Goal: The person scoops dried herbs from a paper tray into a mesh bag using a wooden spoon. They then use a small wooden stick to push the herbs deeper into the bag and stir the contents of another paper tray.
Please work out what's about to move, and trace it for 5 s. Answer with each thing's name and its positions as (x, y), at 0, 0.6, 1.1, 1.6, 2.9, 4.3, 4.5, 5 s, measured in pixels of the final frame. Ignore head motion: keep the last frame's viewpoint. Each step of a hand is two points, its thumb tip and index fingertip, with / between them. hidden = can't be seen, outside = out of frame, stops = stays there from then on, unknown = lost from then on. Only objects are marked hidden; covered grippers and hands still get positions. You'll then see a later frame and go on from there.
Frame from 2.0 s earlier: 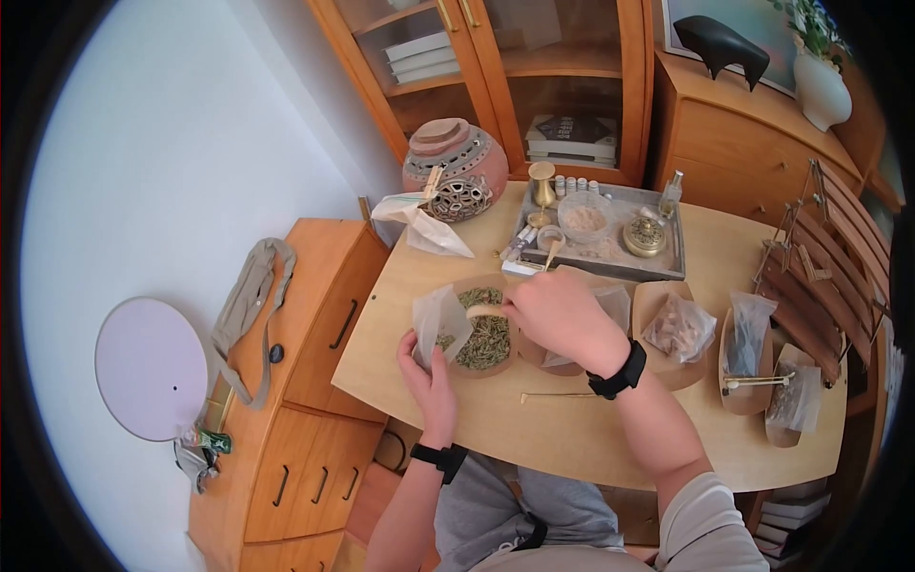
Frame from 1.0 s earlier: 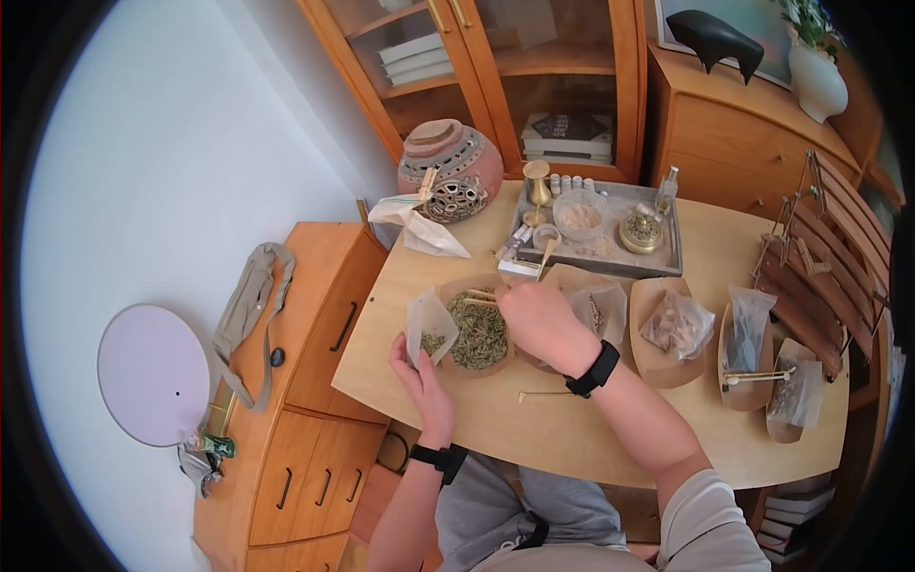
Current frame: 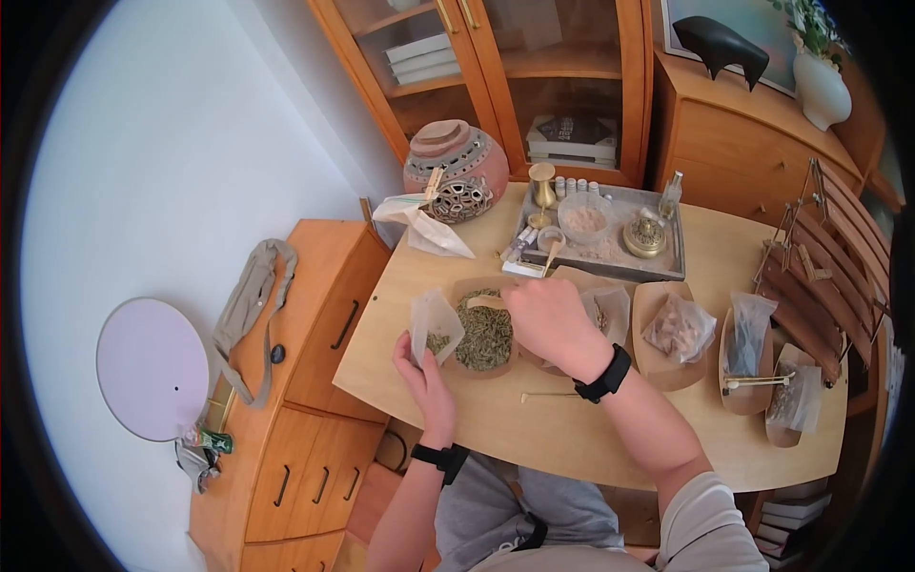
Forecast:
wooden tongs: (490, 302) (483, 324) (487, 316) (477, 324) (492, 293) (485, 332) (493, 305) (482, 310)
right hand: (521, 313)/(518, 311) (506, 325)/(509, 327) (516, 321)/(511, 315) (505, 320)/(502, 314) (521, 300)/(522, 298) (509, 332)/(513, 333) (522, 310)/(526, 310) (506, 313)/(513, 313)

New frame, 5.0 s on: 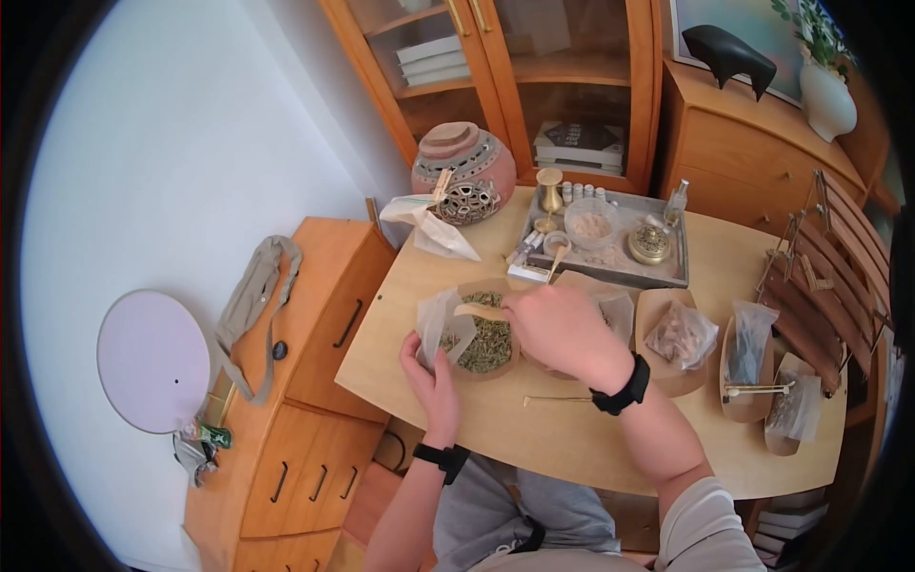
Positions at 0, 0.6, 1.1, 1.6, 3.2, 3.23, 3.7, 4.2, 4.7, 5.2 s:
wooden tongs: (488, 312) (493, 342) (493, 337) (481, 322) (486, 309) (481, 316) (513, 325) (504, 353) (489, 361) (492, 352)
right hand: (511, 315)/(518, 315) (520, 343)/(527, 345) (516, 334)/(523, 337) (510, 319)/(514, 319) (511, 310)/(516, 313) (507, 314)/(512, 316) (536, 317)/(547, 323) (531, 345)/(535, 346) (509, 357)/(523, 355) (516, 352)/(524, 347)

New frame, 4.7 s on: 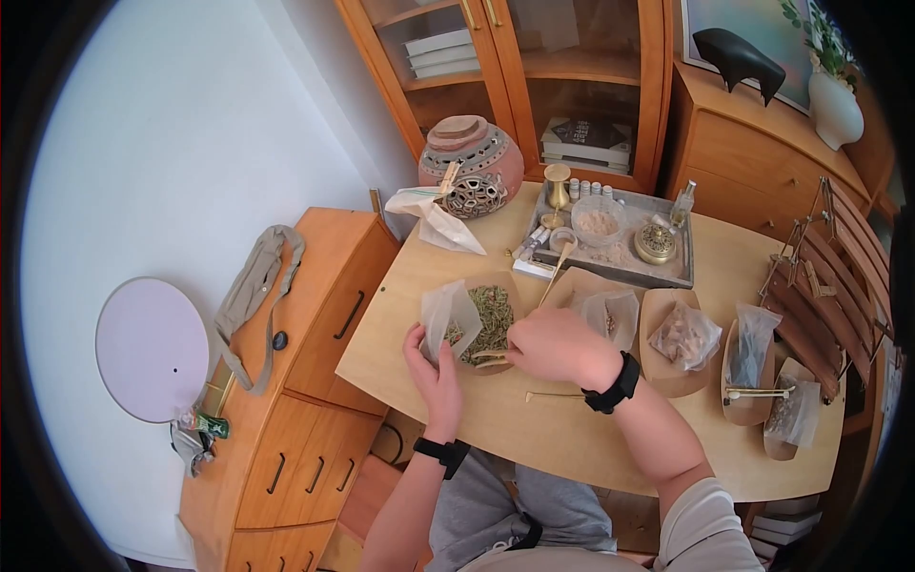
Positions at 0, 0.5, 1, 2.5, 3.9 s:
wooden tongs: (493, 356) (496, 347) (504, 340) (503, 325) (499, 305)
right hand: (513, 352)/(528, 351) (520, 347)/(528, 343) (527, 339)/(523, 332) (530, 320)/(537, 318) (516, 316)/(521, 307)

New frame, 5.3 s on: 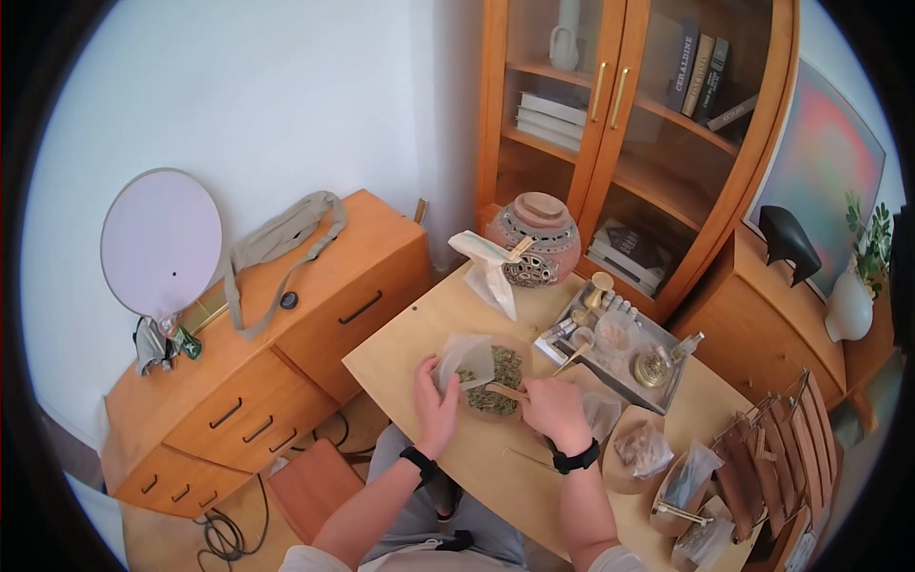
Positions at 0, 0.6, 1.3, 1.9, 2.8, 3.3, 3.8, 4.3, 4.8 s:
wooden tongs: (508, 392) (515, 374) (526, 366) (519, 373) (506, 387) (531, 371) (516, 359) (507, 386) (508, 388)
right hand: (524, 399)/(524, 394) (535, 387)/(535, 377) (541, 378)/(542, 374) (537, 384)/(536, 383) (521, 391)/(525, 396) (552, 382)/(550, 373) (538, 374)/(536, 366) (521, 393)/(518, 384) (525, 395)/(524, 388)

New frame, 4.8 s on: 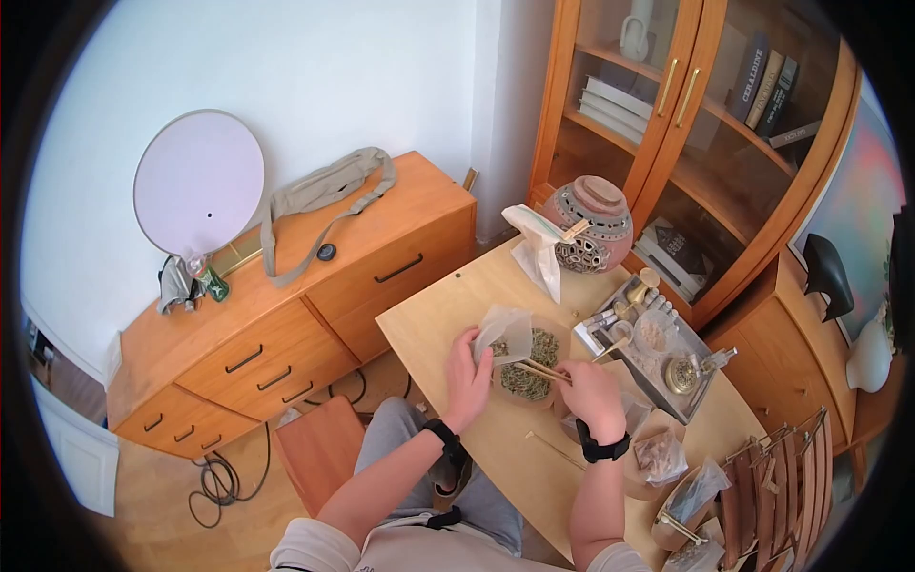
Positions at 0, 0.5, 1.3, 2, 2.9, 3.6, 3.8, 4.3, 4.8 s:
wooden tongs: (543, 370) (560, 354) (577, 351) (557, 363) (539, 370) (561, 344) (558, 351) (553, 371) (550, 370)
right hand: (559, 381)/(558, 373) (582, 365)/(578, 361) (597, 366)/(595, 360) (572, 370)/(566, 363) (552, 376)/(552, 375) (582, 366)/(582, 357) (577, 366)/(576, 358) (567, 378)/(571, 385) (562, 375)/(562, 372)

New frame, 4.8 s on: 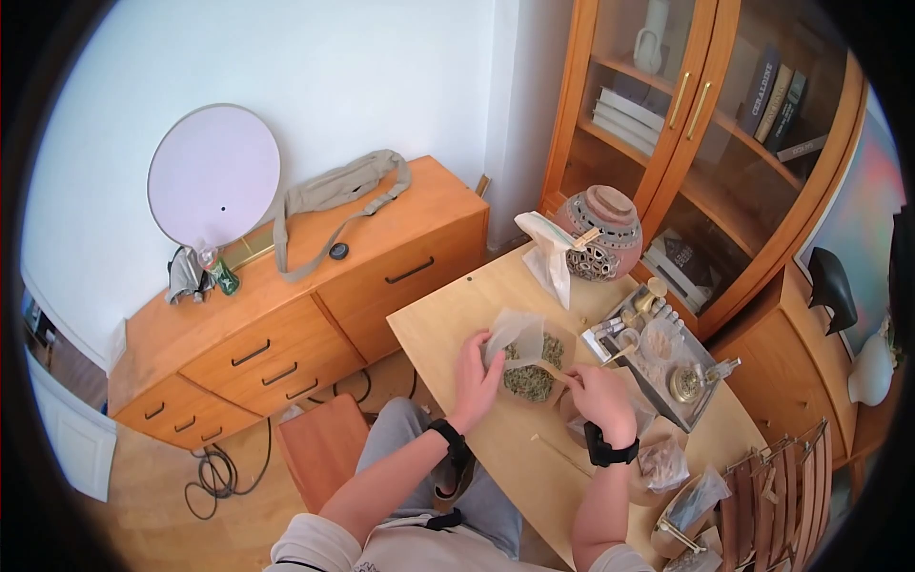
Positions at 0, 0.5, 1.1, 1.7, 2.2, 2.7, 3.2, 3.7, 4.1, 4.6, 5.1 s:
wooden tongs: (558, 373) (565, 355) (548, 378) (554, 370) (544, 379) (568, 367) (566, 354) (564, 372) (553, 376) (578, 361) (578, 346)
right hand: (569, 379)/(569, 377) (584, 372)/(585, 363) (567, 388)/(566, 379) (568, 377)/(567, 374) (564, 388)/(563, 384) (589, 378)/(586, 372) (586, 372)/(583, 363) (583, 382)/(587, 391) (569, 382)/(567, 383) (600, 375)/(598, 370) (598, 368)/(597, 366)

